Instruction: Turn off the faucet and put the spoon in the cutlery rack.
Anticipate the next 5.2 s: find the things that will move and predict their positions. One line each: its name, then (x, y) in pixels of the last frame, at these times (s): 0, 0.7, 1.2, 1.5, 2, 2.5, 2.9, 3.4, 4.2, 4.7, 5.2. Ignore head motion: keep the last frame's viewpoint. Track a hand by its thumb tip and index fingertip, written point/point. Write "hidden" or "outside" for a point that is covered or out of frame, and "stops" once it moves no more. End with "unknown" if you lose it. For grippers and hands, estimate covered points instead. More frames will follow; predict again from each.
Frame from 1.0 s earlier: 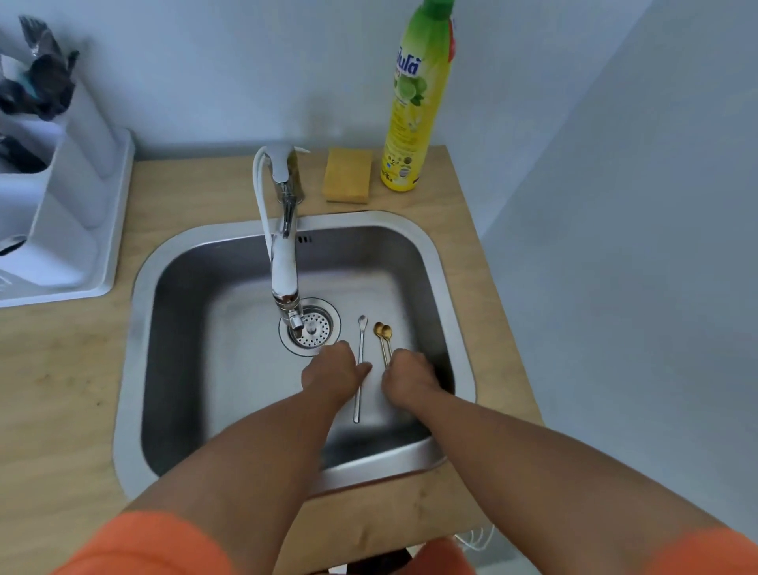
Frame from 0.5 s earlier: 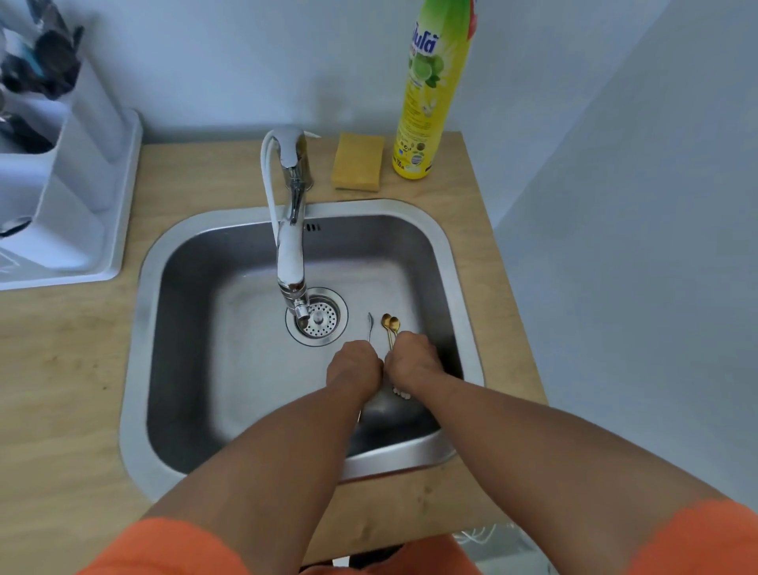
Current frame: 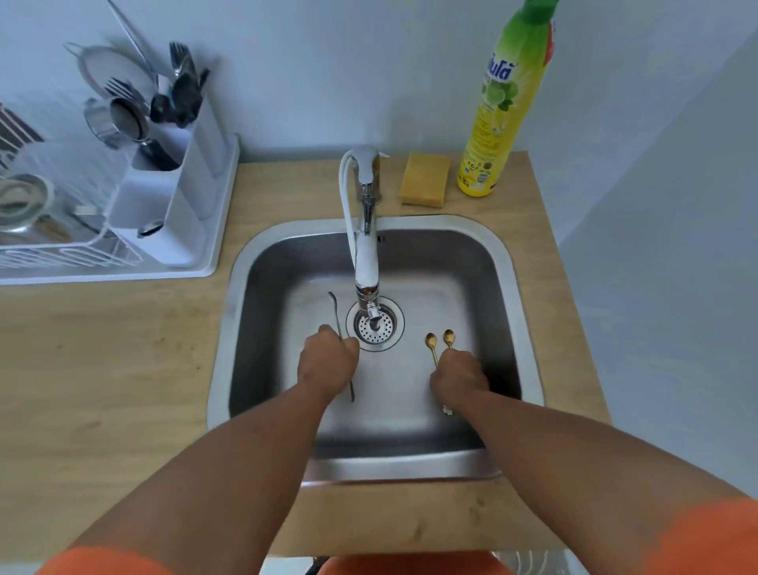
long silver spoon: (342, 344) (159, 171) (92, 178) (107, 211) (105, 225) stops
small gold spoon: (437, 365) (345, 365) (232, 214) (132, 100) (144, 200) (143, 227) stops
small gold spoon: (450, 349) (450, 349) (450, 349) (450, 349) (450, 349) (450, 349) (450, 349) (444, 365) (293, 315) (98, 165) (110, 190)
left hand: (346, 338)/(335, 347) (124, 142)/(134, 161) (95, 195)/(99, 198) (115, 222)/(118, 227) (153, 279)/(151, 288) (222, 304)/(221, 303) (217, 324)/(214, 315) (216, 323)/(208, 290) stops
right hand: (445, 372)/(443, 376) (349, 383)/(355, 380) (234, 235)/(244, 242) (142, 127)/(152, 139) (146, 201)/(147, 214) (275, 291)/(272, 304) (418, 357)/(418, 364) (455, 380)/(455, 378) (304, 320)/(311, 327) (118, 133)/(127, 142) (153, 187)/(148, 190)

